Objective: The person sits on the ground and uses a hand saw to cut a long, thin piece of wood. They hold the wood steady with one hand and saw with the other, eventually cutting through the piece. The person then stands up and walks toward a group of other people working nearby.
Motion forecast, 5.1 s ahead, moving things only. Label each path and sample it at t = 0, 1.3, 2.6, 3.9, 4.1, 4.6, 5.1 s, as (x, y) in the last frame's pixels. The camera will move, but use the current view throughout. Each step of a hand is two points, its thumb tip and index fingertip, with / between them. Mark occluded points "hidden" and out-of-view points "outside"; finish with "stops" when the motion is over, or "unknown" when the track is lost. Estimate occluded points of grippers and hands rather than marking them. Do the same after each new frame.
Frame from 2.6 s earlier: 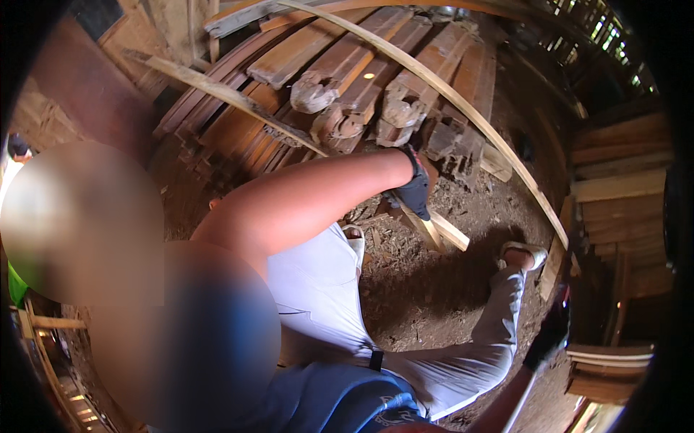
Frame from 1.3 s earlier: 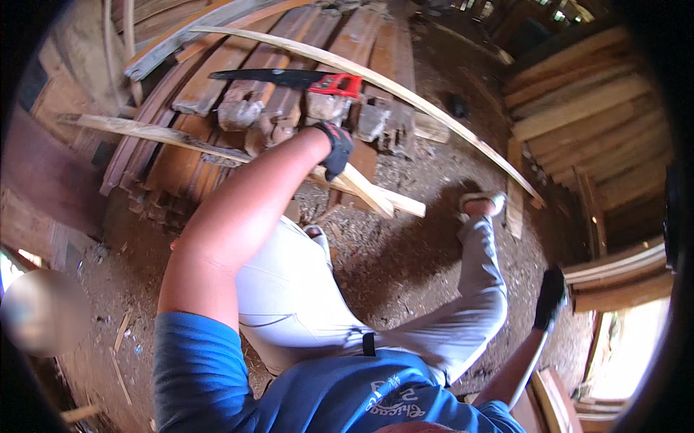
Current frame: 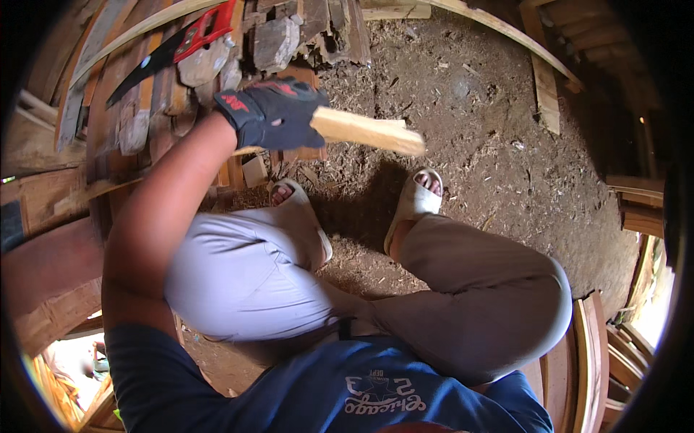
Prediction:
short wooden stick: (336, 127) (147, 424) outside (143, 412) (133, 413) (101, 382) (87, 361)
left hand: (314, 143)/(317, 115) outside/(168, 431) outside (144, 415)/(148, 413) (132, 413)/(136, 412) (100, 382)/(105, 384) (85, 360)/(90, 362)
right hand: (439, 231)/(447, 216) (189, 39)/(190, 27) (76, 264)/(80, 253) (97, 346)/(96, 337) (83, 359)/(82, 354) (89, 339)/(90, 336) (82, 323)/(83, 321)

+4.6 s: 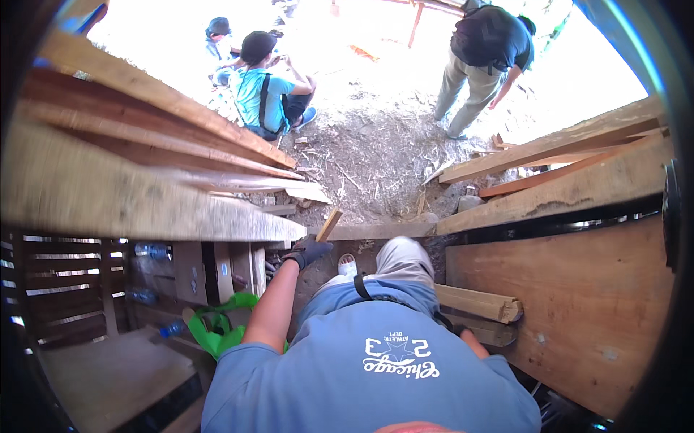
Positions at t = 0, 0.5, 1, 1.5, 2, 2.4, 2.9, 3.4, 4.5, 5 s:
short wooden stick: (323, 234) (342, 137) (313, 126) (375, 46) (396, 19) (409, 3) outside outside outside (423, 17)
small dark brown block: hidden hidden hidden hidden hidden hidden hidden hidden outside (429, 19)
left hand: (332, 244)/(320, 246) (352, 146)/(343, 155) (320, 131)/(313, 139) (376, 48)/(367, 52) (377, 39)/(374, 40) (414, 5)/(412, 8) outside outside/(446, 1) outside (435, 18)/(424, 21)
right hand: (441, 301)/(442, 304) (446, 239)/(447, 245) (461, 78)/(460, 79) (457, 108)/(457, 112) (470, 70)/(473, 75) (475, 14)/(476, 19) (495, 2)/(495, 2) (480, 17)/(480, 19) outside (452, 14)/(451, 16)

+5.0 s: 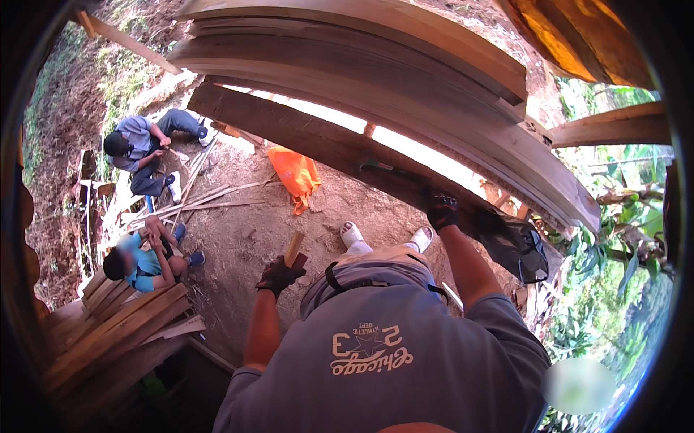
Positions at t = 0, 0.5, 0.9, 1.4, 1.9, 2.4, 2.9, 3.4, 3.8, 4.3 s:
short wooden stick: (291, 255) (280, 308) (285, 303) (296, 315) (258, 323) (264, 346) (255, 365) (231, 382) (208, 390) (182, 418)
thin green and black hand tool: (393, 173) (387, 169) (391, 183) (327, 166) (232, 240) (182, 284) (157, 308) (160, 311) (158, 358) (161, 399)
small dark brown block: (299, 263) (290, 310) (295, 304) (304, 311) (261, 318) (264, 339) (256, 360) (231, 377) (207, 386) (178, 416)
left hand: (307, 273)/(289, 263) (296, 311)/(295, 321) (302, 304)/(302, 315) (310, 311)/(313, 319) (267, 318)/(274, 325) (263, 333)/(271, 337) (252, 356)/(258, 359) (229, 375)/(238, 377) (203, 384)/(211, 385) (174, 413)/(179, 413)
right hand: (428, 203)/(432, 199) (416, 174)/(418, 167) (399, 174)/(403, 167) (357, 172)/(361, 164) (295, 176)/(298, 170) (214, 206)/(214, 199) (167, 307)/(168, 304) (166, 309)/(167, 308) (174, 312)/(175, 310) (164, 398)/(165, 395)

